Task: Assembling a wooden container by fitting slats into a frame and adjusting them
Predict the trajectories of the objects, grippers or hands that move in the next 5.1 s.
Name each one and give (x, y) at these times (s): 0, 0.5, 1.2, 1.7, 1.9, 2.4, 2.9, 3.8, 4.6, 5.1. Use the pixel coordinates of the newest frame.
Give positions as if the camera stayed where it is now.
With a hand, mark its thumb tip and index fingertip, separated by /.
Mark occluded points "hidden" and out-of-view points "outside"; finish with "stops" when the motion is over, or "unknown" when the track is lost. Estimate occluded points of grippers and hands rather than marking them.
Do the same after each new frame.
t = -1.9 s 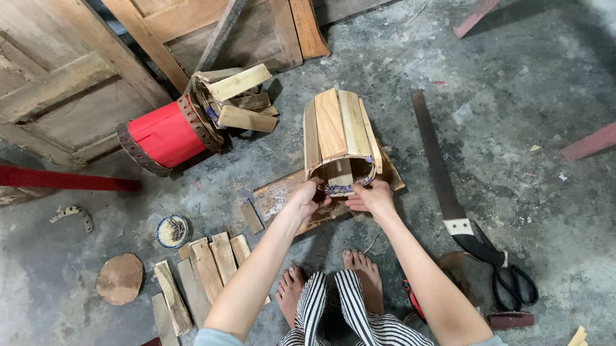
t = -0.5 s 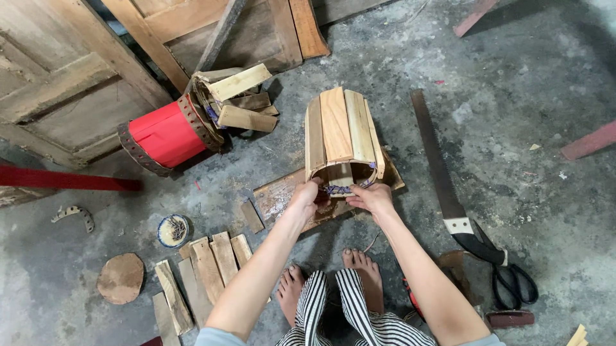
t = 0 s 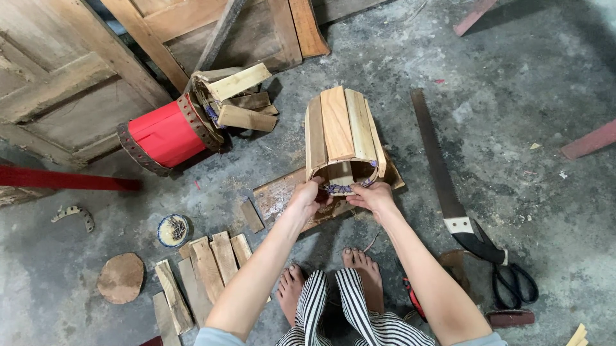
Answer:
left hand: (323, 178)/(318, 184) (323, 176)/(318, 181) (323, 174)/(319, 181) (339, 188)/(328, 187) (333, 189)/(325, 189) (334, 186)/(326, 192) (336, 192)/(332, 197) stops
right hand: (351, 185)/(357, 189) (351, 185)/(357, 189) (350, 184)/(355, 187) (351, 186)/(354, 191) (348, 185)/(352, 190) (340, 193)/(341, 197) (345, 195)/(345, 200) (347, 192)/(347, 201) (345, 194)/(351, 201) (340, 192)/(350, 199)

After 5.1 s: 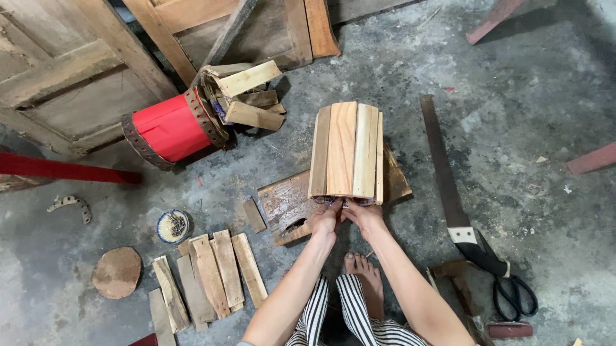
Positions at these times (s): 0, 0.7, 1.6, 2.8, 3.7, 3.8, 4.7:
wooden slat cylinder frame: (346, 155) (343, 150) (316, 128) (318, 159) (336, 149) (336, 149) (341, 156)
left hand: (340, 201)/(336, 203) (335, 193)/(331, 197) (303, 181)/(301, 183) (311, 207)/(308, 209) (335, 195)/(334, 202) (336, 195)/(335, 203) (337, 204)/(337, 206)
right hand: (345, 197)/(353, 204) (339, 201)/(349, 202) (379, 180)/(379, 172) (355, 204)/(352, 193) (345, 190)/(347, 200) (345, 189)/(348, 201) (349, 202)/(351, 205)

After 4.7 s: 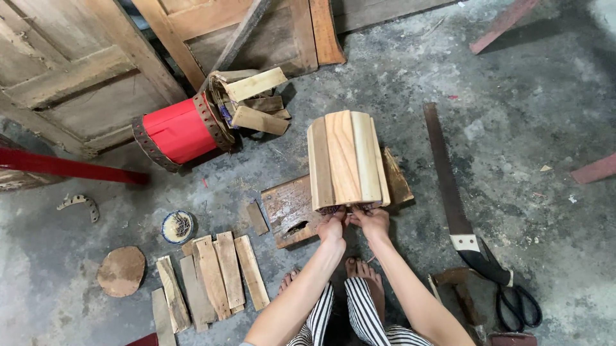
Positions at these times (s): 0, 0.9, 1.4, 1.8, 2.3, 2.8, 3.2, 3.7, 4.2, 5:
red-handled pliers: (419, 302) (419, 302) (419, 302) (419, 302) (419, 302) (419, 302) (413, 290) (358, 226) (354, 229) (365, 230)
left hand: (342, 209)/(341, 211) (337, 206)/(325, 209) (340, 210)/(321, 208) (344, 209)/(322, 207) (343, 212)/(316, 207) (344, 207)/(324, 206) (344, 210)/(312, 208) (341, 214)/(323, 213) stops
right hand: (353, 206)/(355, 209) (353, 206)/(361, 208) (352, 206)/(361, 208) (393, 226)/(396, 219) (430, 321)/(446, 311) (414, 316)/(436, 298) (408, 306)/(424, 287) (358, 243)/(367, 215) (354, 246)/(364, 216) (359, 246)/(378, 218)

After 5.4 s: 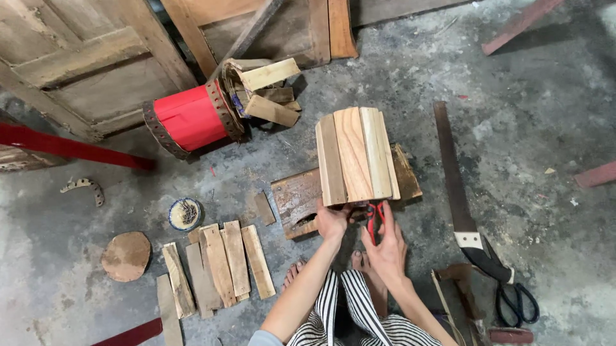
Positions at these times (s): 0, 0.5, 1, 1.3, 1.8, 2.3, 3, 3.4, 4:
right hand: (365, 232)/(385, 204) (364, 231)/(377, 208) (365, 233)/(379, 208) (363, 238)/(374, 211) (362, 237)/(371, 211) (365, 229)/(382, 204) (360, 234)/(371, 210) (360, 232)/(373, 206) (365, 238)/(379, 206)

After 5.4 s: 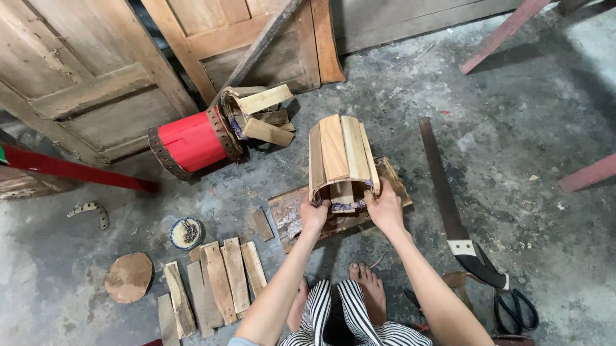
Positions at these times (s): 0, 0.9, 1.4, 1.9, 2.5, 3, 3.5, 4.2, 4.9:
wooden slat cylinder frame: (343, 163) (338, 148) (239, 192) (249, 142) (201, 201) (224, 199) (244, 203) (345, 203) (374, 201)
left hand: (330, 200)/(316, 193) (326, 192)/(309, 188) (240, 267)/(232, 221) (231, 262)/(240, 236) (225, 245)/(241, 232) (228, 253)/(242, 235) (222, 275)/(227, 262) (258, 321)/(244, 258) outside/(269, 268)
right hand: (366, 192)/(376, 181) (379, 184)/(372, 180) outside/(466, 344) outside/(363, 244) outside/(297, 222) (298, 307)/(305, 212) (345, 227)/(381, 150) (355, 195)/(352, 177) (370, 174)/(360, 166)

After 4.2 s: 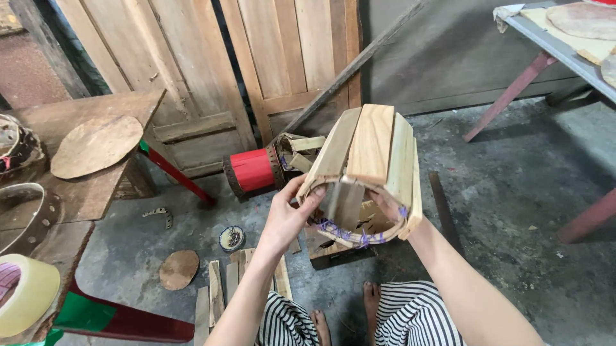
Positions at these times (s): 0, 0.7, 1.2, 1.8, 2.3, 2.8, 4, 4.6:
wooden slat cylinder frame: (363, 173) (379, 172) (379, 173) (383, 168) (381, 160) (360, 162) (360, 164) (346, 163)
left hand: (321, 187)/(312, 176) (341, 192)/(328, 169) (349, 201)/(334, 176) (371, 221)/(363, 197) (363, 208)/(351, 185) (342, 216)/(330, 183) (340, 214)/(331, 193) (317, 205)/(315, 189)
right hand: (370, 187)/(369, 176) (381, 175)/(375, 171) (380, 174)/(373, 170) (376, 167)/(364, 169) (379, 176)/(372, 181) (387, 168)/(376, 174) (416, 151)/(387, 160) (389, 148)/(392, 150)

